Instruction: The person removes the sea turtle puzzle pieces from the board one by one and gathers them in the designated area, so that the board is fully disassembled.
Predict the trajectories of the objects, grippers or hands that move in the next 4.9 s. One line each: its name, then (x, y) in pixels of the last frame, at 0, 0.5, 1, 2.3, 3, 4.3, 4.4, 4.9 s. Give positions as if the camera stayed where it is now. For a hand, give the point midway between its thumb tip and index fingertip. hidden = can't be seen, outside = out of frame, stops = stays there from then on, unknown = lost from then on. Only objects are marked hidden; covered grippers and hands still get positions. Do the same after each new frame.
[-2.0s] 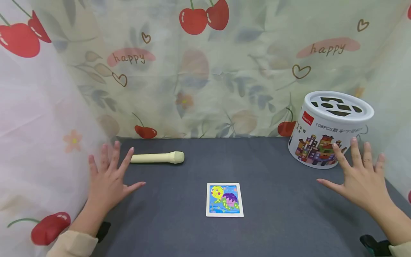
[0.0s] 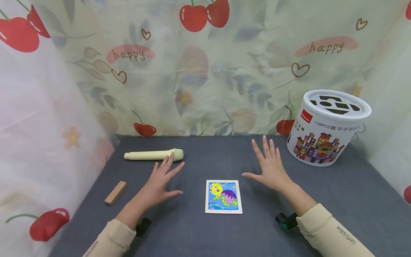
left hand: (184, 177) (203, 194) (214, 200) (216, 202) unknown
right hand: (246, 156) (225, 160) (213, 176) (212, 184) stops

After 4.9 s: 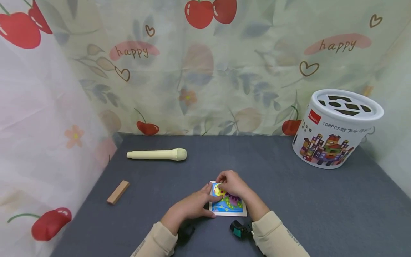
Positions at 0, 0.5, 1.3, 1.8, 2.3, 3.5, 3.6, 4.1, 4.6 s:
blue and yellow turtle-face corner puzzle piece: (218, 189) (218, 188) (239, 184) (252, 182) (252, 182) hidden hidden (253, 182) (253, 182)
right hand: (217, 183) (218, 182) (238, 179) (250, 177) (251, 177) (226, 183) (225, 183) stops

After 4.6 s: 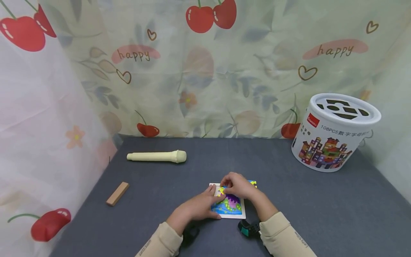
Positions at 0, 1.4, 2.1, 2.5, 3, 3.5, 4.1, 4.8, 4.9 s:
yellow and blue edge puzzle piece: (224, 190) (228, 188) (250, 183) (258, 182) (264, 184) stops
right hand: (222, 186) (229, 182) (249, 176) (256, 177) (263, 178) stops

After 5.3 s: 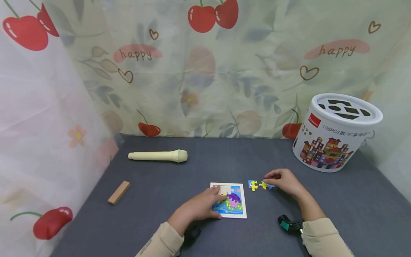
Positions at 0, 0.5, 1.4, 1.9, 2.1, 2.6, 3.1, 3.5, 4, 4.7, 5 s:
blue and pink corner puzzle piece: (236, 191) (236, 191) (236, 191) (235, 190) (235, 190) (236, 189) (236, 189) (239, 188) (253, 185) (275, 184) (281, 184)
left hand: (224, 204) (230, 207) stops
right hand: (262, 177) (245, 179) (233, 186) (232, 187) (231, 187) (232, 185) (232, 184) (237, 183) (251, 180) (272, 177) (277, 177)

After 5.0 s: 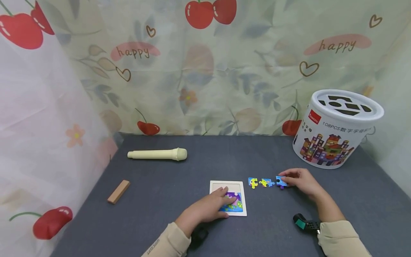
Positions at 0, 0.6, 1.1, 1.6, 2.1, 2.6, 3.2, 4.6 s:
right hand: (277, 174) (279, 176) (279, 178) (277, 181) (276, 181) (277, 180) (269, 177) (218, 194)

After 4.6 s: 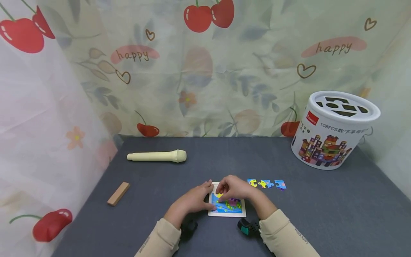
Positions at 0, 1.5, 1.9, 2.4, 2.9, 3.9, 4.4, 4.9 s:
blue and yellow turtle-neck puzzle piece: (216, 198) (217, 198) (223, 193) (239, 193) (251, 193) stops
right hand: (217, 195) (218, 193) (224, 189) (239, 187) (251, 188) (253, 190) stops

